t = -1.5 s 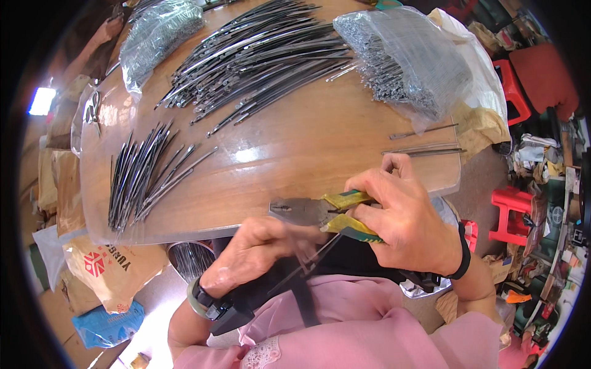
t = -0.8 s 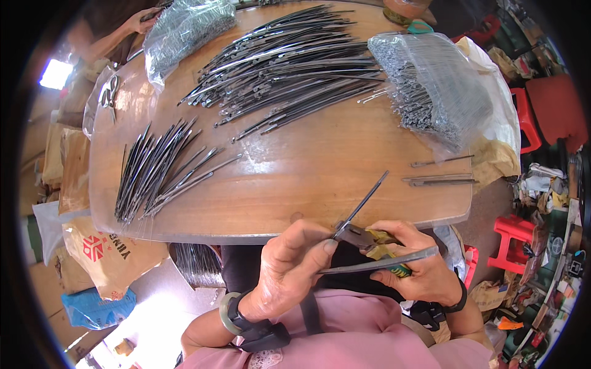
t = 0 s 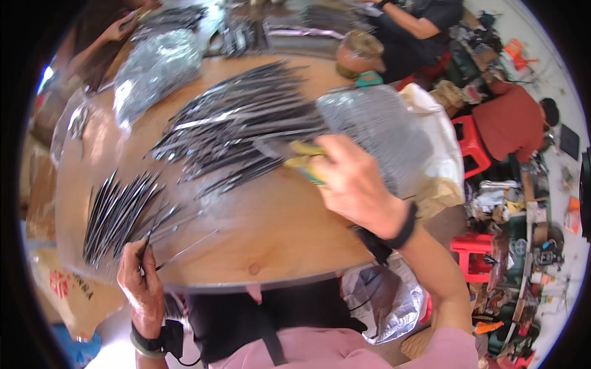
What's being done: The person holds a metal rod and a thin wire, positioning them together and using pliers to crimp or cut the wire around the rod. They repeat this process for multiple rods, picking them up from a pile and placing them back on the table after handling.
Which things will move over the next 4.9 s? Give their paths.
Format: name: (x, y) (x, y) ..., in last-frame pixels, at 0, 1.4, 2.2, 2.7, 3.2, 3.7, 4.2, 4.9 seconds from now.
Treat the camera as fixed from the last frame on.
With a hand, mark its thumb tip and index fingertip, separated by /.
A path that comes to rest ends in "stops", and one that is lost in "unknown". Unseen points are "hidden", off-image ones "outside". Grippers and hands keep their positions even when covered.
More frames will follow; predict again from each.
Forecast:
yellow-green handled pliers: (295, 155) (391, 186) (470, 203) (405, 227) (396, 237) (402, 231) (326, 258) (286, 243)
hinged dark metal rod: hidden hidden (238, 221) (221, 230) (250, 265) (251, 277) (272, 278) (270, 298)
thin silver wire: hidden (314, 147) (398, 195) (369, 258) (332, 317) (326, 287) (300, 288) (292, 287)
left hand: (148, 258)/(145, 247) (216, 194)/(216, 187) (200, 226)/(204, 224) (223, 291)/(228, 275) (251, 324)/(259, 294) (268, 306)/(271, 299) (268, 313)/(270, 303) (282, 316)/(283, 312)
right hand: (323, 183)/(322, 173) (401, 209)/(410, 196) (442, 218)/(444, 215) (408, 246)/(401, 243) (400, 269)/(392, 262) (378, 263)/(381, 255) (337, 280)/(338, 265) (321, 261)/(307, 247)

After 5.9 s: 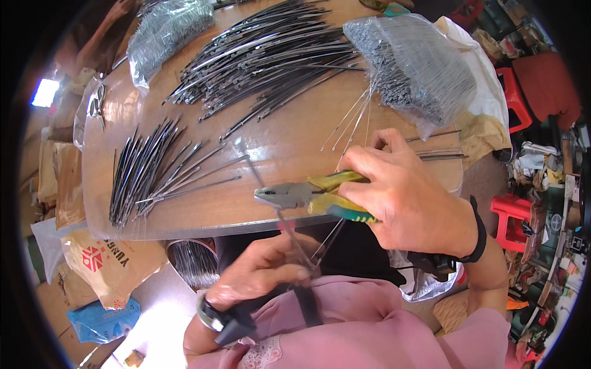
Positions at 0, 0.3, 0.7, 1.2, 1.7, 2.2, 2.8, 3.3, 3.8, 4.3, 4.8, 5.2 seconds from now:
yellow-green handled pliers: (316, 196) (317, 216) (391, 201) (365, 233) (297, 228) (388, 174) (442, 159) (388, 158) (370, 163) (417, 147) (442, 166) (470, 154)
hinged dark metal rod: (295, 235) (302, 235) (316, 202) (329, 204) (240, 200) (188, 170) (188, 170) (188, 170) (188, 170) hidden hidden hidden
hinged dark metal rod: hidden hidden hidden hidden hidden hidden hidden hidden hidden (257, 101) (222, 134) (208, 182)
thin silver wire: (327, 240) (320, 255) (330, 189) (342, 190) (246, 191) hidden hidden hidden hidden hidden hidden hidden
thin silver wire: hidden hidden hidden hidden hidden hidden (370, 208) (339, 201) (330, 203) (320, 183) (362, 228) (338, 238)
left hand: (302, 270)/(312, 258) (311, 242)/(322, 231) (316, 229)/(326, 233) (316, 234)/(322, 229) (229, 234)/(229, 235) (199, 217)/(191, 192) (332, 228)/(356, 199) (293, 228)/(315, 196) (286, 225)/(309, 195) (239, 147)/(240, 123) (190, 187)/(191, 180) (231, 218)/(249, 190)
right hand: (373, 213)/(350, 197) (369, 225)/(354, 209) (382, 225)/(383, 214) (366, 264)/(364, 236) (331, 247)/(331, 227) (394, 178)/(401, 170) (401, 212)/(401, 196) (360, 200)/(367, 185) (348, 201)/(351, 191) (398, 180)/(395, 174) (424, 201)/(422, 194) (429, 203)/(432, 193)

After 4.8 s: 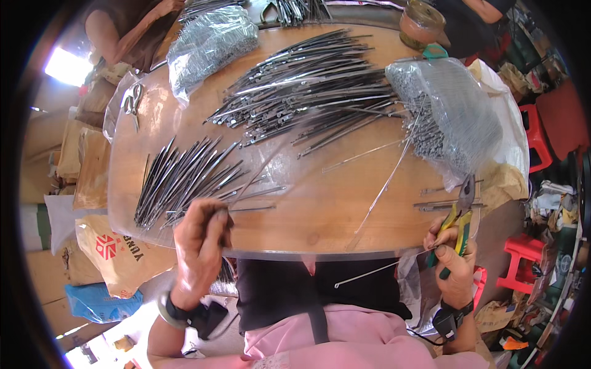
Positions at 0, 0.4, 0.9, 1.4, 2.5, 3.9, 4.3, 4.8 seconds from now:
yellow-green handled pliers: (460, 219) (486, 213) (489, 228) (354, 226) (402, 263) (486, 199) (434, 215) (459, 211)
hinged dark metal rod: (263, 168) (252, 220) (294, 246) (310, 251) (358, 235) (224, 202) hidden hidden
thin silver wire: (380, 268) (358, 275) (385, 259) (346, 261) (367, 222) hidden hidden hidden
thin silver wire: hidden hidden hidden hidden hidden (382, 234) (381, 232) (387, 245)
left hand: (226, 211)/(227, 205) (266, 250)/(284, 225) (329, 273)/(329, 263) (328, 280)/(326, 281) (344, 261)/(346, 260) (344, 247)/(357, 211) (339, 221)/(349, 206) (271, 165)/(270, 158)
right hand: (439, 250)/(439, 242) (444, 254)/(447, 245) (446, 251)/(453, 239) (384, 247)/(379, 231) (396, 282)/(397, 266) (388, 237)/(398, 229) (413, 236)/(416, 229) (466, 243)/(458, 247)

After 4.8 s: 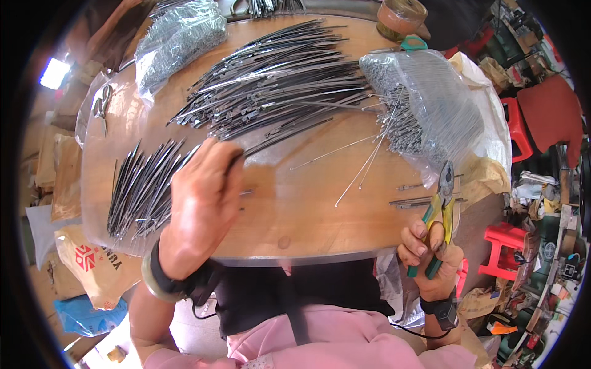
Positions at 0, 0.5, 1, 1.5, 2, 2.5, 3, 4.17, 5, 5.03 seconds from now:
yellow-green handled pliers: (440, 210) (483, 203) (370, 244) (342, 235) (355, 242) (357, 267) (316, 191) (340, 138) (438, 207) (438, 210)
hinged dark metal rod: (282, 138) (288, 232) (298, 234) (274, 261) (328, 243) (342, 233) (200, 266) (205, 221) stops
thin silver wire: (364, 248) (371, 262) (336, 266) (323, 270) (339, 228) (350, 221) hidden hidden hidden hidden
thin silver wire: hidden hidden hidden hidden hidden hidden hidden (306, 200) (345, 264) (346, 266)
left hand: (239, 168)/(237, 161) (295, 273)/(313, 246) (321, 282)/(325, 275) (288, 285)/(304, 277) (314, 260)/(319, 264) (315, 264)/(318, 263) (187, 241)/(190, 241) (312, 225)/(309, 181) (285, 165)/(287, 144) (281, 155)/(284, 136)
right hand: (447, 244)/(439, 247) (440, 246)/(443, 232) (389, 257)/(387, 243) (371, 256)/(364, 240) (365, 252)/(368, 240) (361, 295)/(357, 273) (335, 221)/(337, 201) (324, 198)/(318, 181) (419, 236)/(415, 231) (422, 238)/(417, 232)

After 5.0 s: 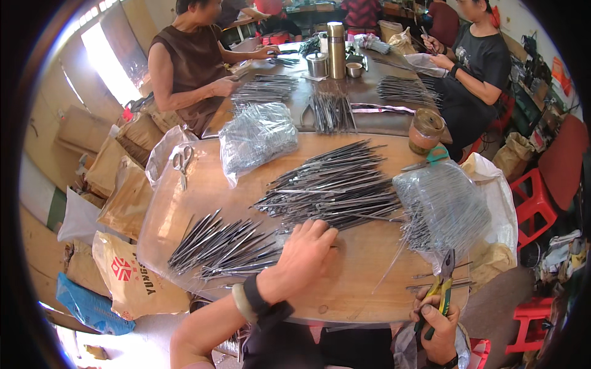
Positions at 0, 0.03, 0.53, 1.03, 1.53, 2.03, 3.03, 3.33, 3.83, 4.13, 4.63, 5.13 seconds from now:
yellow-green handled pliers: (442, 288) (442, 290) (436, 300) (433, 308) (481, 280) (461, 292) (378, 279) (360, 291) (351, 306) (347, 319) (389, 327) (359, 338)
hinged dark metal rod: hidden hidden (350, 225) (351, 247) (306, 273) (327, 295) (336, 304) (331, 318) (327, 319) (334, 325) (342, 306) (349, 314)
thin silver wire: (365, 329) (365, 331) (370, 341) (375, 351) (390, 313) (383, 321) (361, 315) (353, 325) (346, 333) (341, 343) (360, 299) (358, 303)
left hand: (332, 255)/(336, 241) (330, 247)/(334, 234) (328, 243)/(329, 236) (318, 260)/(320, 259) (308, 315)/(322, 307) (337, 333)/(339, 329) (338, 343)/(339, 340) (336, 348)/(336, 347) (332, 351)/(331, 349) (335, 332)/(346, 328) (340, 320)/(346, 327) (334, 329)/(339, 323)
right hand: (425, 311)/(423, 307) (427, 311)/(424, 308) (442, 323)/(432, 322) (420, 329)/(419, 327) (457, 304)/(457, 298) (427, 316)/(433, 312) (388, 306)/(386, 292) (380, 310)/(371, 296) (377, 322)/(369, 312) (375, 331)/(369, 319) (386, 333)/(392, 325) (367, 357)/(369, 339)

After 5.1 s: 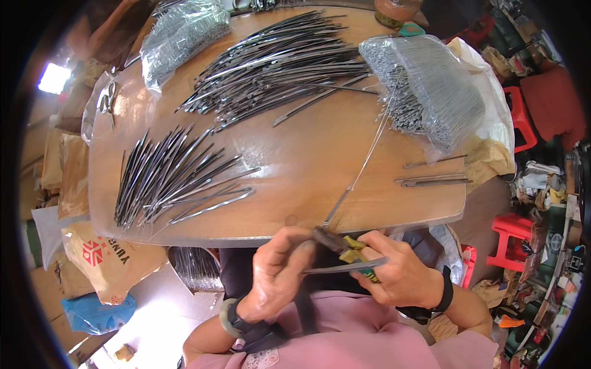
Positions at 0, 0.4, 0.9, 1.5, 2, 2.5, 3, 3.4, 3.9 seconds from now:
yellow-green handled pliers: (349, 251) (324, 246) (347, 177) (451, 139) (444, 174) (442, 193) (478, 178) (515, 160) (474, 191)
hinged dark metal rod: (331, 220) (296, 209) (187, 181) hidden hidden hidden hidden hidden hidden
hinged dark metal rod: (319, 99) (319, 99) (319, 99) (319, 99) (319, 99) (321, 102) (287, 133) (298, 197) (323, 216)
thin silver wire: (340, 203) (301, 196) hidden hidden hidden hidden hidden hidden hidden
thin silver wire: hidden hidden (387, 128) (377, 185) (370, 205) (379, 207) (389, 209) (400, 211) (392, 231)
left hand: (315, 244)/(321, 234) (278, 236)/(282, 230) (172, 194)/(166, 175) (332, 206)/(362, 174) (321, 171)/(327, 147) (292, 130)/(288, 126) (277, 218)/(285, 175) (319, 241)/(319, 237) (339, 256)/(340, 250)
right hand: (363, 275)/(363, 252) (337, 271)/(342, 252) (377, 188)/(375, 176) (392, 197)/(394, 177) (415, 205)/(416, 200) (448, 225)/(438, 224) (447, 215)/(447, 205) (477, 200)/(477, 186) (433, 229)/(440, 208)

